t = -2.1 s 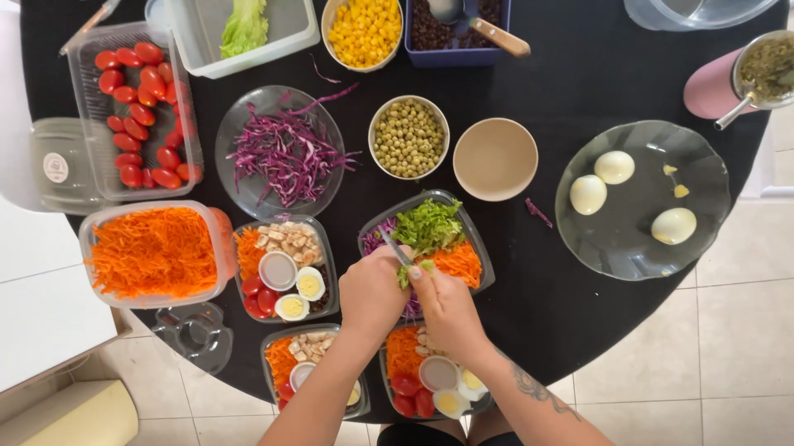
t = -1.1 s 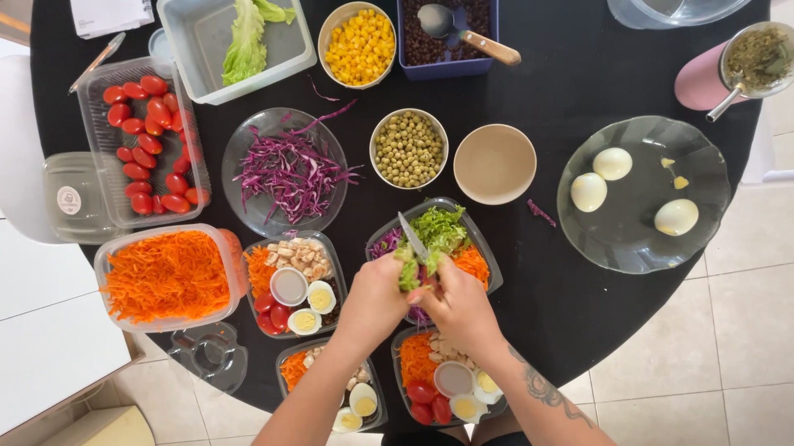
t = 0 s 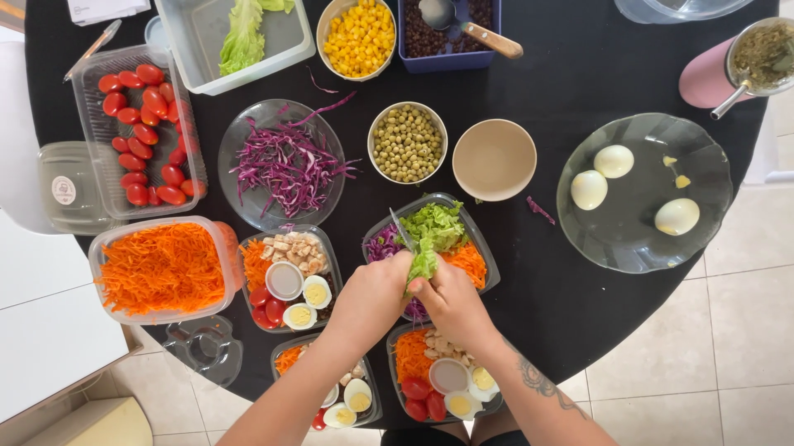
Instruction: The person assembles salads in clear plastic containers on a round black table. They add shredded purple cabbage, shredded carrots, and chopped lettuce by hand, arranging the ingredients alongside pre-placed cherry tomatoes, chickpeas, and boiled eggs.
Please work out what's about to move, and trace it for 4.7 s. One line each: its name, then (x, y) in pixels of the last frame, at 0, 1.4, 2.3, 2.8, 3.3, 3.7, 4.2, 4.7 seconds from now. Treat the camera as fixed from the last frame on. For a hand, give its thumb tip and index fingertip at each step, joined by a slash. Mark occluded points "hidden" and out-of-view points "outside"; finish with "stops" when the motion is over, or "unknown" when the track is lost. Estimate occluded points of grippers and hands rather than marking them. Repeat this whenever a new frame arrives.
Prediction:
knife with wooden handle: (407, 239) (399, 239) (399, 236) (399, 235) (431, 256) (401, 239) (419, 252) (439, 266)
bunched green lettuce: (421, 264) (417, 260) (410, 261) (410, 254) (406, 253) (407, 261) hidden hidden
left hand: (412, 285)/(402, 277) (401, 284)/(411, 241) (394, 270)/(400, 269) (400, 266)/(402, 271) (398, 256)/(394, 258) (399, 266)/(406, 275) (404, 262)/(404, 265) (409, 252)/(406, 233)
right hand: (413, 272)/(409, 271) (402, 267)/(406, 297) (420, 251)/(424, 299) (417, 251)/(421, 305) (452, 227)/(442, 279) (416, 258)/(429, 305) (417, 246)/(430, 294) (474, 229)/(452, 288)

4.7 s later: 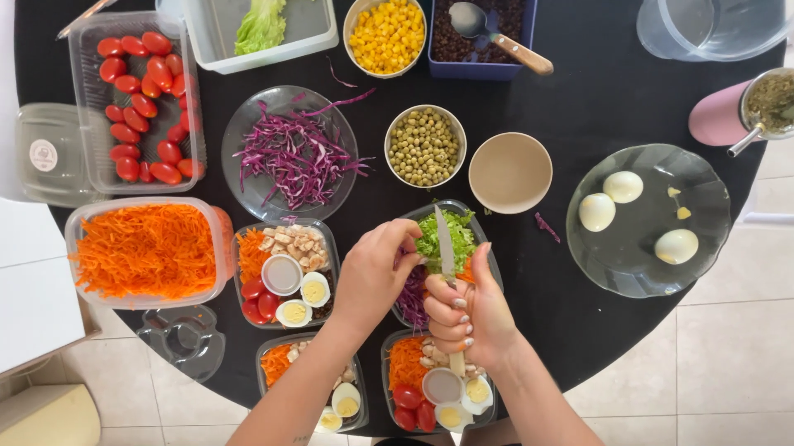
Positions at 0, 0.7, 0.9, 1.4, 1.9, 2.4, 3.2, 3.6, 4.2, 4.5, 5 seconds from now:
knife with wooden handle: (449, 275) (483, 239) (468, 233) (466, 227) (449, 247) (461, 237) (476, 241) (476, 229) (491, 231) (495, 233) (484, 236)
left hand: (418, 258)/(418, 239) (442, 250)/(440, 250) (430, 265)/(436, 241) (427, 279)/(421, 236) (422, 263)/(419, 243) (433, 250)/(429, 245) (417, 259)/(415, 246) (374, 255)/(370, 250) (368, 246)/(370, 245) (366, 246)/(371, 248) (403, 242)/(411, 227)
right hand: (488, 241)/(462, 299) (475, 271)/(485, 262) (464, 261)/(475, 242) (462, 245)/(471, 233) (456, 256)/(446, 240) (460, 250)/(465, 236) (462, 256)/(472, 239) (461, 253)/(467, 235) (469, 247)/(479, 242) (473, 246)/(481, 246) (473, 251)/(473, 240)

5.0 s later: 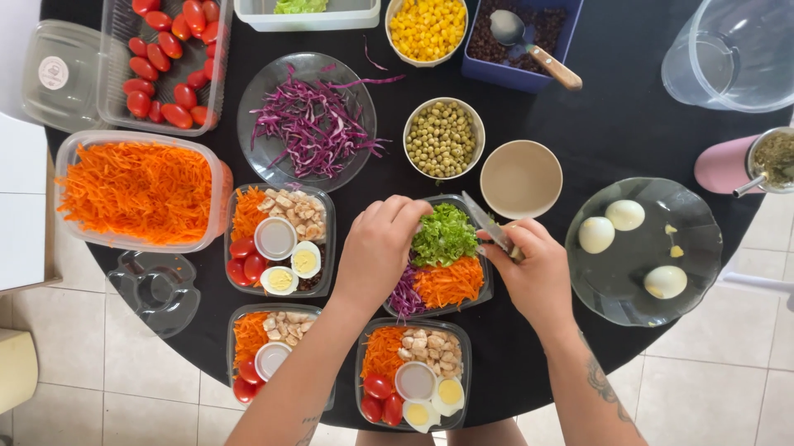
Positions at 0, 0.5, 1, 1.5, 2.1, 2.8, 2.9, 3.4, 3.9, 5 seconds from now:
knife with wooden handle: (496, 234) (457, 256) (474, 255) (513, 233) (433, 144) (526, 305) (526, 300) (536, 223) (541, 234) (460, 243)
long green lettuce leaf: (300, 6) (300, 6) (300, 6) outside (336, 44) (438, 327) (434, 319) (451, 250) (443, 247) (429, 268)
left hand: (416, 224)/(427, 210) (424, 262)/(417, 249) (256, 33)/(258, 30) outside (302, 43)/(312, 42) (416, 337)/(447, 313) (448, 339)/(452, 310) (443, 246)/(448, 241) (450, 260)/(450, 230) (429, 269)/(431, 254)
right hand: (482, 248)/(485, 237) (479, 273)/(462, 226) (484, 265)/(480, 232) (479, 246)/(513, 264) (410, 138)/(393, 119) (455, 318)/(506, 335) (453, 312)/(502, 326) (467, 230)/(512, 254) (453, 249)/(510, 264) (467, 254)/(449, 272)

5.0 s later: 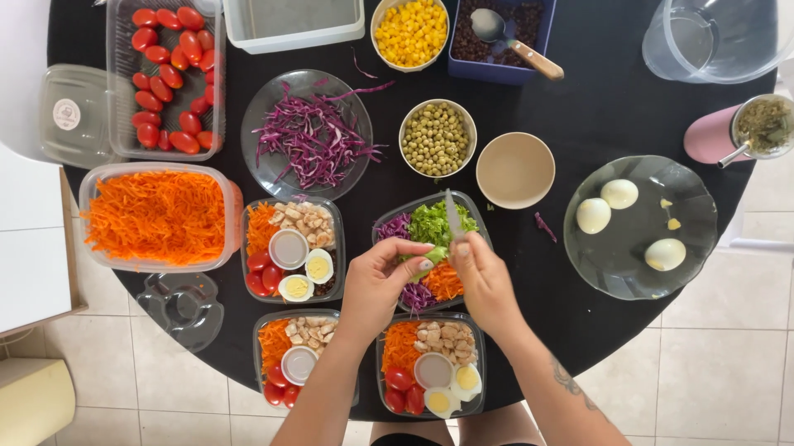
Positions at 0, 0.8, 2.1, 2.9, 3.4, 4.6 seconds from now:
knife with wooden handle: (457, 232) (439, 231) (431, 234) (434, 229) hidden hidden
long green lettuce leaf: (429, 258) (438, 241) (444, 245) (446, 241) (435, 245) hidden
left hand: (429, 258)/(430, 244) (435, 250)/(435, 242) (435, 253)/(429, 241) (433, 244)/(427, 241) (435, 243)/(423, 241) (422, 247)/(412, 241)
right hand: (464, 241)/(449, 259) (448, 237)/(442, 274) (442, 246)/(439, 288) (441, 239)/(443, 285) (442, 234)/(449, 284) (433, 234)/(432, 283)

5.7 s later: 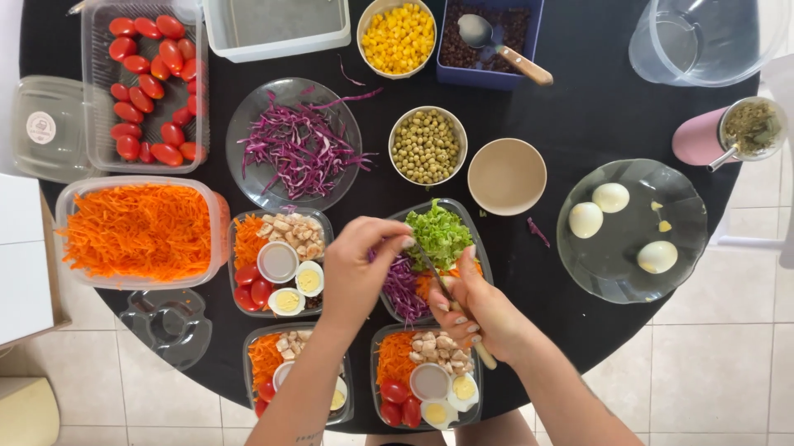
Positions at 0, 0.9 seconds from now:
knife with wooden handle: (439, 281) (469, 220)
right hand: (472, 242)/(442, 305) (465, 242)/(468, 235)

